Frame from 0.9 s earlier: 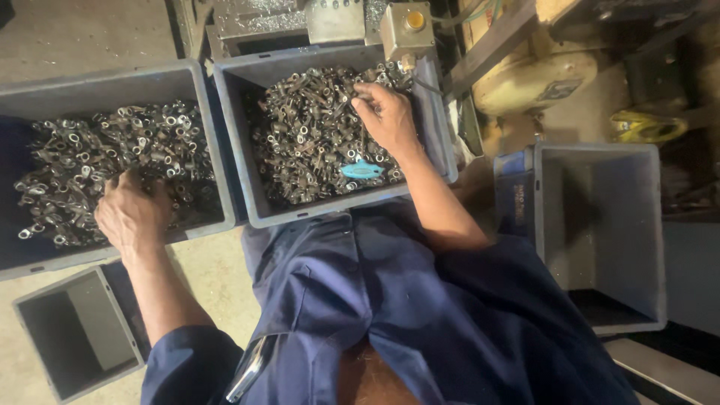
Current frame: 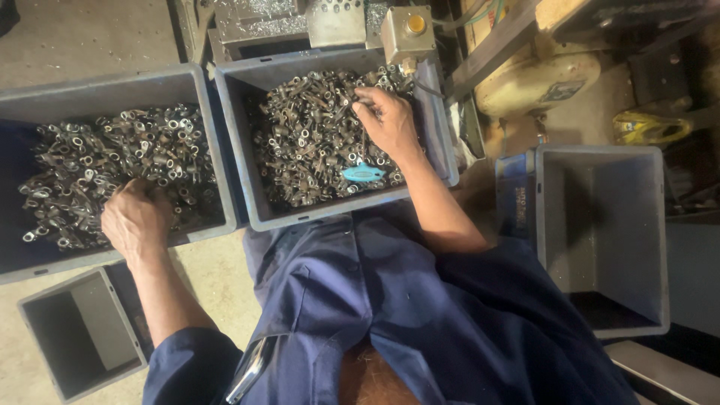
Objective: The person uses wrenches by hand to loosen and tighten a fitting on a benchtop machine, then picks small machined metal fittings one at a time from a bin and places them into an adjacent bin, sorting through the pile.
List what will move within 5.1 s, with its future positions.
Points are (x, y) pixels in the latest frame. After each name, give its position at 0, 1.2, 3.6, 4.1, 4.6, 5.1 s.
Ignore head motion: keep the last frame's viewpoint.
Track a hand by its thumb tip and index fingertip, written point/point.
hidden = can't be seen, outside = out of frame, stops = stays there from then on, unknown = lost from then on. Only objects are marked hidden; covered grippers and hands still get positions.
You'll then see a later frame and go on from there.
small machined metal fitting: (359, 100) (349, 40) hidden (366, 33) (375, 41) (375, 43)
right hand: (356, 106)/(358, 89) (345, 46)/(342, 37) unknown

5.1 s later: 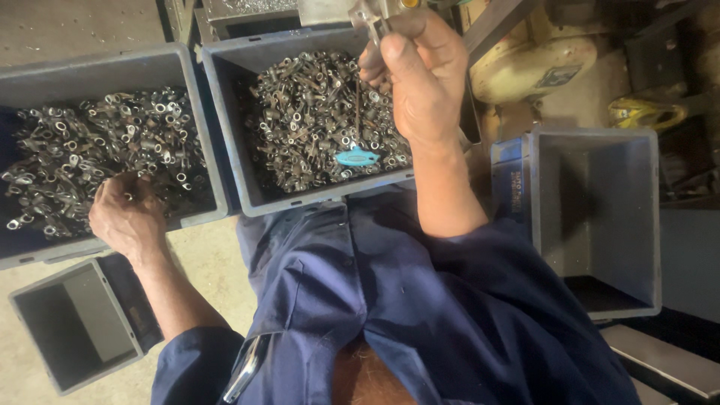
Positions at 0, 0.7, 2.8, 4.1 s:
small machined metal fitting: (372, 19) (327, 79) hidden hidden
small machined metal fitting: (127, 197) (115, 205) hidden hidden
left hand: (142, 184)/(137, 180) (127, 181)/(125, 177) (187, 167)/(175, 161) (150, 185)/(145, 179)
right hand: (394, 43)/(385, 35) (340, 72)/(335, 40) outside (400, 129)/(408, 108)

